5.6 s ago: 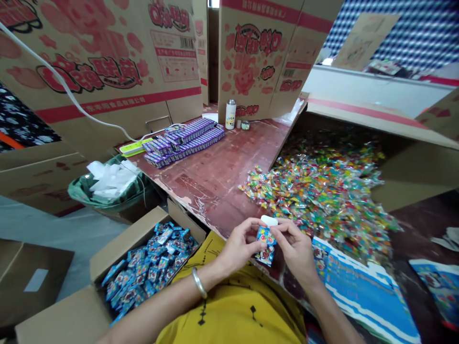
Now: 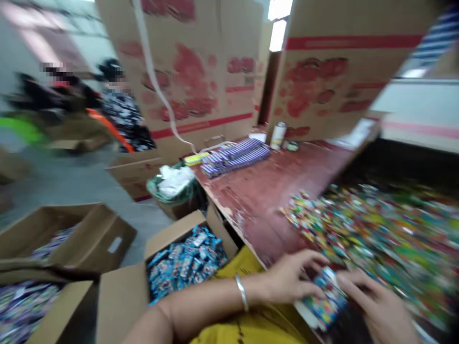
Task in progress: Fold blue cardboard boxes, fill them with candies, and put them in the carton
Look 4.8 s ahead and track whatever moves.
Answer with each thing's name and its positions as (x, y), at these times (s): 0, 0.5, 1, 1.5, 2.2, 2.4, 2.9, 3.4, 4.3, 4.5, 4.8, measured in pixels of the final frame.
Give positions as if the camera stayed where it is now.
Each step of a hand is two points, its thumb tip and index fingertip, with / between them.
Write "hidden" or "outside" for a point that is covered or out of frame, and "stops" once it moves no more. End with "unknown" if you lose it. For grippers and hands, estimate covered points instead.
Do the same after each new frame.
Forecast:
small blue candy box: (326, 298) (320, 299) (313, 282) (332, 280) (329, 291) (330, 295) (328, 290) (312, 281) hidden hidden hidden
left hand: (335, 310)/(333, 266) (329, 291)/(324, 272) (310, 278)/(308, 267) (332, 294)/(327, 279) (332, 290)/(332, 268) (335, 295)/(328, 272) (328, 293)/(326, 264) (317, 277)/(314, 258) outside outside outside
right hand: (328, 269)/(324, 271) (341, 289)/(332, 281) (375, 260)/(368, 258) (363, 267)/(360, 270) (342, 284)/(339, 279) (344, 283)/(348, 277) (333, 270)/(337, 277) (309, 298)/(316, 257) (423, 323)/(413, 320) (420, 323)/(414, 315) (438, 320)/(443, 332)

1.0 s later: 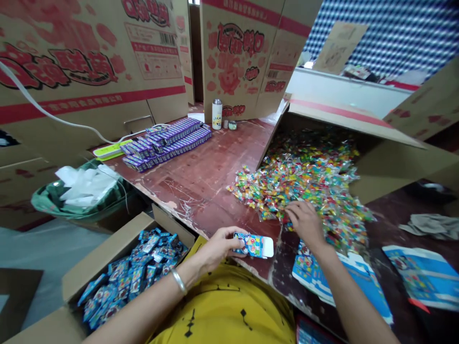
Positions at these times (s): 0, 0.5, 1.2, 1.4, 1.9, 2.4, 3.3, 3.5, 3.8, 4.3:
small blue candy box: (252, 246) (264, 238) (262, 248) (263, 251) (261, 248) (249, 247) hidden hidden hidden hidden
small blue candy box: hidden hidden hidden hidden hidden hidden (305, 257) (306, 258) (310, 256) (274, 240)
left hand: (248, 244)/(247, 235) (264, 249)/(261, 239) (263, 247)/(263, 229) (265, 251)/(260, 234) (261, 251)/(259, 227) (251, 243)/(250, 226) (289, 303)/(296, 291) (300, 318)/(302, 295) (308, 293)/(303, 270) (284, 246)/(289, 228)
right hand: (290, 210)/(286, 210) (281, 220)/(280, 222) (270, 238)/(268, 235) (271, 237)/(273, 232) (263, 231)/(266, 235) (248, 262)/(251, 225) (313, 239)/(310, 239) (312, 240)/(310, 236) (318, 236)/(321, 241) (287, 244)/(282, 226)

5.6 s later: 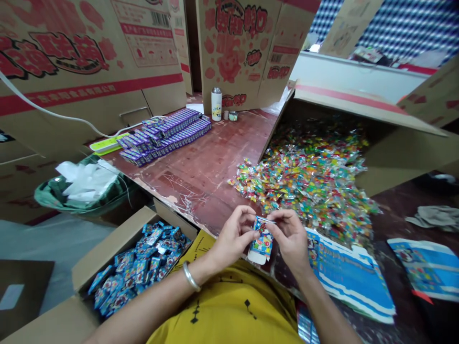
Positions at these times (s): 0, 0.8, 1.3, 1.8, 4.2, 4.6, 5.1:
small blue candy box: (261, 239) (252, 248) (241, 222) (256, 226) hidden hidden hidden
left hand: (261, 235)/(256, 218) (255, 240)/(255, 227) (240, 228)/(240, 219) (255, 237)/(256, 226) (203, 254)/(213, 250) (310, 320)/(312, 295) (310, 321)/(313, 298)
right hand: (270, 223)/(274, 219) (270, 232)/(264, 229) (274, 205)/(272, 205) (266, 212)/(265, 217) (319, 230)/(317, 226) (316, 235)/(313, 230) (320, 236)/(321, 239)

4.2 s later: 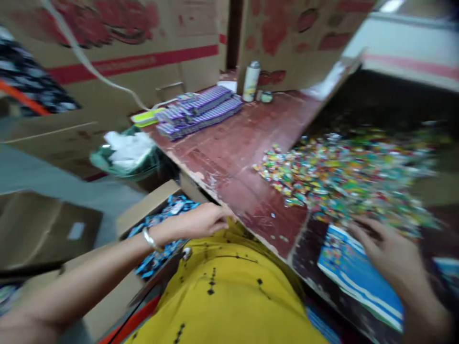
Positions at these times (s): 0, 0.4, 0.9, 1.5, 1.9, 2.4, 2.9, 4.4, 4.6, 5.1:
small blue candy box: (333, 250) (333, 250) (338, 252) (300, 222) (290, 234) (288, 215) (281, 224) (269, 221) (274, 219) (287, 219)
wrapped colorful candy: hidden hidden hidden hidden hidden hidden hidden hidden (325, 199) (304, 205)
left hand: (229, 228)/(238, 226) (332, 313)/(337, 292) (331, 314)/(337, 294) (323, 242)/(326, 213) (309, 244)/(313, 233) (295, 214)/(288, 198) (292, 226)/(287, 209) (272, 211)/(261, 202) (276, 221)/(272, 212) (295, 230)/(288, 219)
right hand: (356, 230)/(353, 226) (349, 236)/(345, 230) (357, 237)/(357, 240) (327, 222)/(315, 209) (308, 234)/(309, 238) (303, 215)/(302, 208) (298, 212)/(296, 213) (314, 208)/(316, 206) (331, 202)/(332, 206) (319, 202)/(317, 207)

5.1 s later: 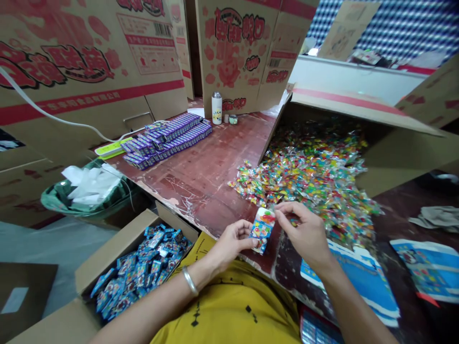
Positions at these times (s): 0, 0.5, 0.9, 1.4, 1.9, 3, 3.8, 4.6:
small blue candy box: (261, 232) (264, 234) (260, 232) (259, 241) (255, 241) hidden hidden hidden
small blue candy box: hidden hidden hidden hidden hidden (302, 257) (313, 251) (274, 238)
left hand: (264, 243)/(259, 233) (261, 242)/(265, 226) (261, 237)/(257, 213) (260, 240)/(251, 219) (256, 239)/(255, 217) (258, 266)/(267, 262) (315, 314)/(319, 296) (276, 250)/(281, 241)
right hand: (279, 212)/(279, 217) (273, 217)/(274, 224) (267, 228)/(263, 213) (263, 223)/(266, 225) (259, 231)/(258, 225) unknown

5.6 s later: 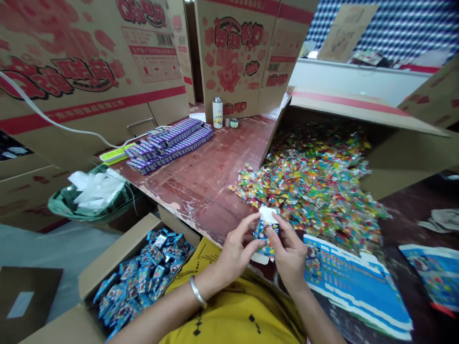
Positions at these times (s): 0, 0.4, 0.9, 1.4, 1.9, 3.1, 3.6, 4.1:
small blue candy box: (266, 232) (257, 248) (252, 246) (252, 245) (234, 232) (245, 226) (249, 237) (248, 240)
left hand: (264, 243)/(261, 217) (259, 249)/(261, 229) (256, 243)/(251, 221) (253, 244)/(255, 221) (232, 228)/(223, 219) (252, 233)/(243, 206) (255, 237)/(244, 217) (253, 243)/(251, 216)
right hand: (270, 232)/(273, 215) (266, 234)/(262, 233) (262, 229)/(259, 230) (261, 227)/(260, 232) (264, 203)/(264, 204) (257, 218)/(251, 208) (257, 219)/(258, 212) (254, 218)/(258, 225)

